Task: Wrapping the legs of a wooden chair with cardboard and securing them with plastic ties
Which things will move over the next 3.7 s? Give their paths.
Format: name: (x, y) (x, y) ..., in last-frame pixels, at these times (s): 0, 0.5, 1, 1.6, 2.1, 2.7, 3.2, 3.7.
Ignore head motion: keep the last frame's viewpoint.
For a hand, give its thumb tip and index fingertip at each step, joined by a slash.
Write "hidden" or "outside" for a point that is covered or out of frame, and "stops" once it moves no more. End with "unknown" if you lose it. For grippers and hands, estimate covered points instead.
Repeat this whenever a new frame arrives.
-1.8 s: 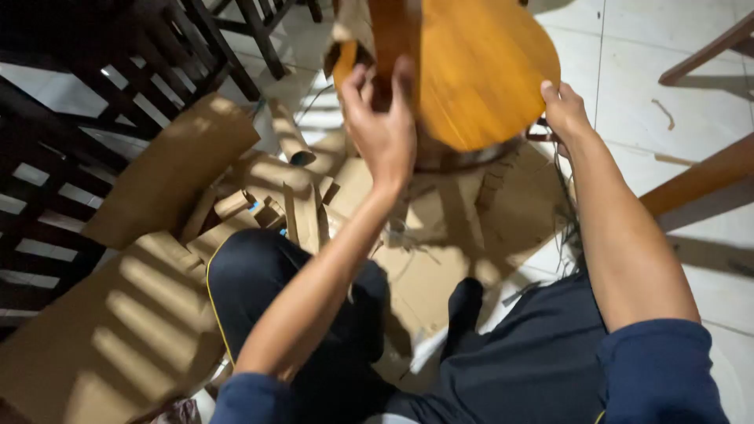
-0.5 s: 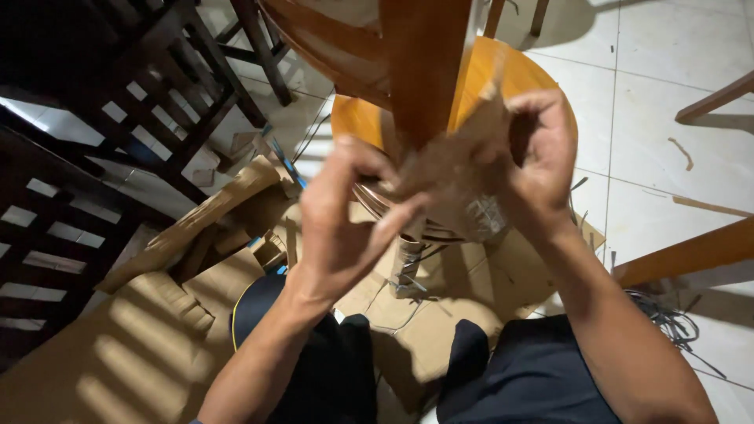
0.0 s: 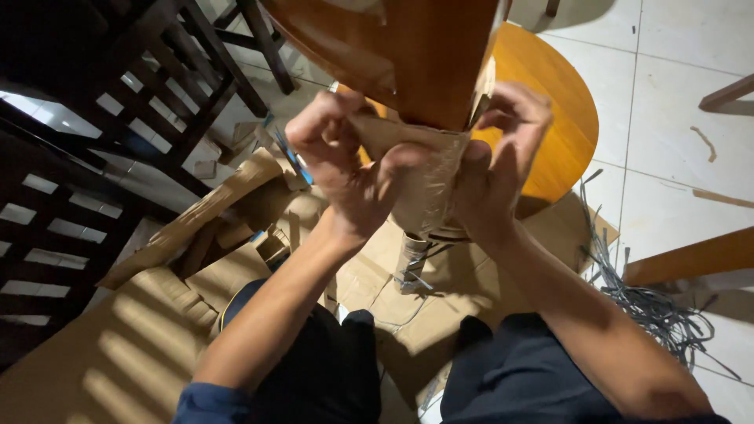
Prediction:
brown cardboard piece: (424, 167) (439, 179) (442, 103) (439, 69) (437, 46) (436, 63) (430, 65) (425, 50)
left hand: (419, 160)/(345, 106) (418, 169)/(422, 110) (479, 92)/(448, 55) (446, 40)/(432, 36) (469, 66)/(407, 35) (457, 71)/(446, 51) (456, 78)/(451, 62) (470, 37)/outside
right hand: (492, 142)/(494, 90) (408, 220)/(439, 195) (419, 151)/(438, 125) (415, 90)/(439, 62) (442, 75)/(450, 63) (450, 69)/(457, 57) (458, 72)/(463, 64) (449, 84)/(453, 80)

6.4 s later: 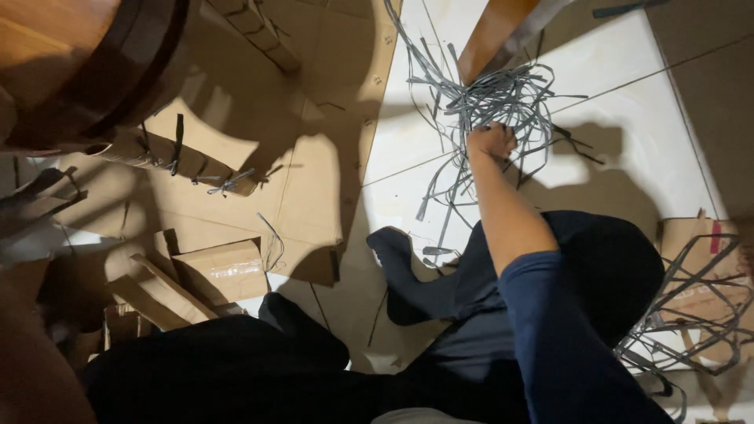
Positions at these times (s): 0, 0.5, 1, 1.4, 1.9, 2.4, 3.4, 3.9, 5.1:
brown cardboard piece: hidden hidden (7, 95) (60, 75) outside outside outside outside hidden
gray plastic tie: hidden hidden (506, 113) (498, 79) outside outside outside outside outside
right hand: (487, 128)/(489, 127) (490, 127)/(495, 130) (511, 102)/(510, 97) (489, 48)/(489, 44) outside outside outside outside outside

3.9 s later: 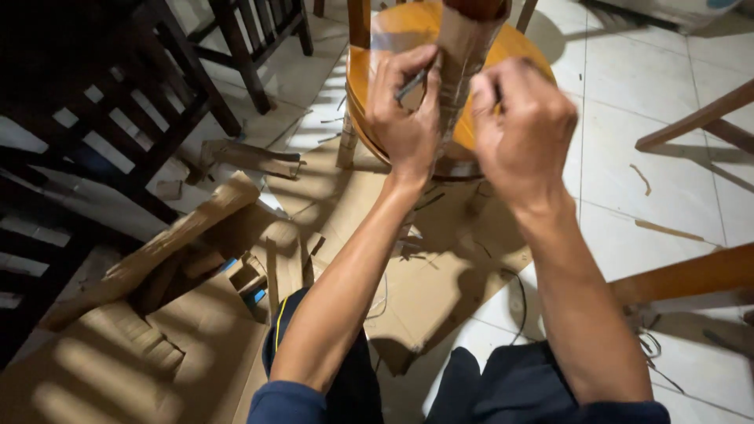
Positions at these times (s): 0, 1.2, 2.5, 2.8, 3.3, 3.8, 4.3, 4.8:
gray plastic tie: (448, 80) (446, 80) (472, 94) (456, 59) (457, 54) (458, 54) (450, 48) (447, 62)
left hand: (439, 67)/(432, 52) (468, 104)/(467, 96) (461, 77)/(464, 85) (420, 60)/(428, 55) (397, 31)/(402, 35) (390, 39)/(394, 39) (387, 30)/(393, 33) (395, 66)/(397, 66)
right hand: (486, 74)/(485, 88) (453, 84)/(450, 61) (459, 83)/(471, 90) (483, 73)/(492, 63) (502, 57)/(503, 65) (476, 76)/(485, 58) (491, 59)/(489, 52) (464, 66)/(467, 65)

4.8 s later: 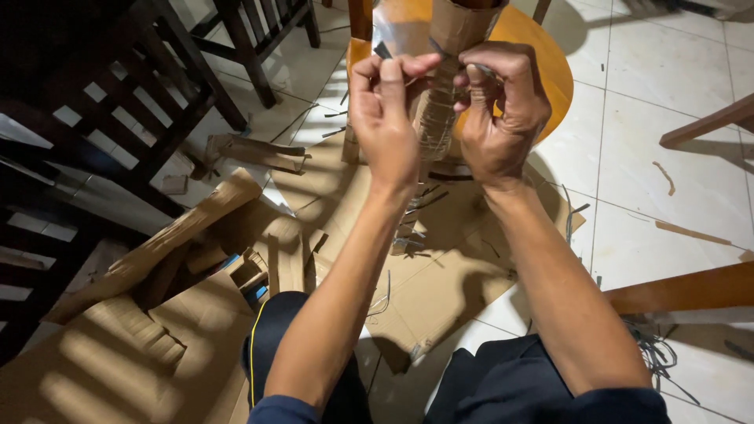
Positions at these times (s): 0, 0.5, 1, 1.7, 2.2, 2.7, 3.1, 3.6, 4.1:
gray plastic tie: (449, 59) (468, 66) (457, 62) (466, 59) (461, 55) (456, 56) (455, 60) (453, 54) (463, 61)
left hand: (393, 64)/(396, 63) (481, 89)/(476, 73) (447, 88)/(448, 52) (455, 77)/(454, 55) (458, 71)/(453, 52) (446, 75)/(431, 60) (457, 84)/(448, 64) (452, 89)/(446, 62) (437, 76)/(432, 52)
right hand: (467, 62)/(470, 62) (452, 77)/(451, 56) (460, 63)/(465, 51) (471, 50)/(491, 51) (452, 63)/(467, 55) (463, 65)/(468, 58) (465, 64)/(464, 62) (446, 64)/(465, 58) (487, 58)/(490, 65)

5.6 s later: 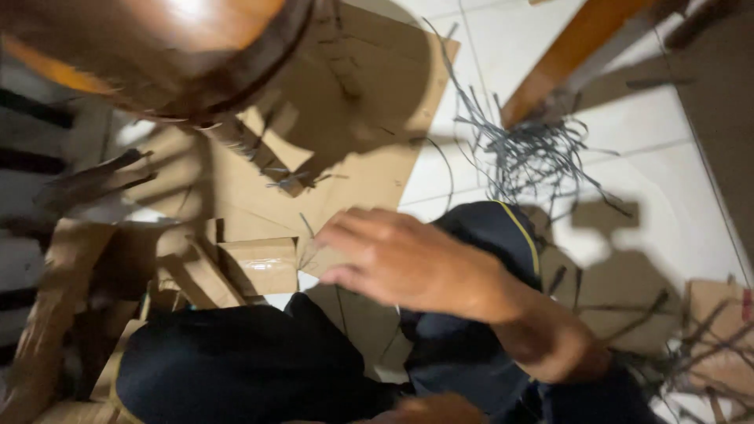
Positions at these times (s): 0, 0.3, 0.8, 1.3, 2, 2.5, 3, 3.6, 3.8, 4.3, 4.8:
brown cardboard piece: (100, 65) (100, 65) (100, 65) (100, 65) (100, 65) (100, 65) (100, 65) (73, 32) (61, 16) (26, 19) outside
gray plastic tie: hidden hidden hidden (519, 184) (586, 125) (340, 108) (198, 145) outside (135, 9) (165, 155) (31, 68)
left hand: (405, 378)/(400, 394) (308, 357)/(309, 350) (300, 297)/(294, 296) (301, 292)/(295, 292) (260, 280)/(255, 282) (309, 181)/(282, 118) (154, 120)/(197, 124) (127, 38)/(3, 28) (127, 55)/(21, 32) (137, 66)/(69, 55) outside
right hand: (327, 269)/(325, 236) (503, 165)/(499, 158) (511, 180)/(513, 174) (514, 184)/(517, 177) (599, 128)/(598, 121) (354, 86)/(350, 84) (203, 143)/(208, 151) outside outside outside outside

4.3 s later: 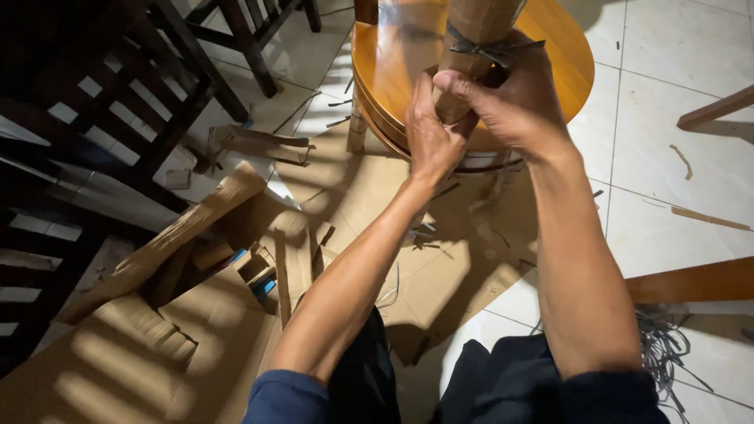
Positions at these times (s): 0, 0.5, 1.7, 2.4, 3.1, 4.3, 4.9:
brown cardboard piece: (465, 65) (465, 60) (462, 59) (471, 42) (469, 39) (460, 62) (472, 38)
gray plastic tie: (501, 177) (462, 92) (421, 83) hidden hidden hidden hidden
left hand: (470, 110)/(448, 86) (427, 52)/(437, 30) (435, 86)/(446, 84) (517, 35)/outside (518, 25)/outside (522, 24)/outside (527, 5)/outside
right hand: (440, 86)/(455, 47) (437, 83)/(450, 42) (460, 93)/(500, 49) (438, 100)/(453, 75) (454, 92)/(461, 83) (436, 126)/(454, 109) (440, 115)/(452, 123)

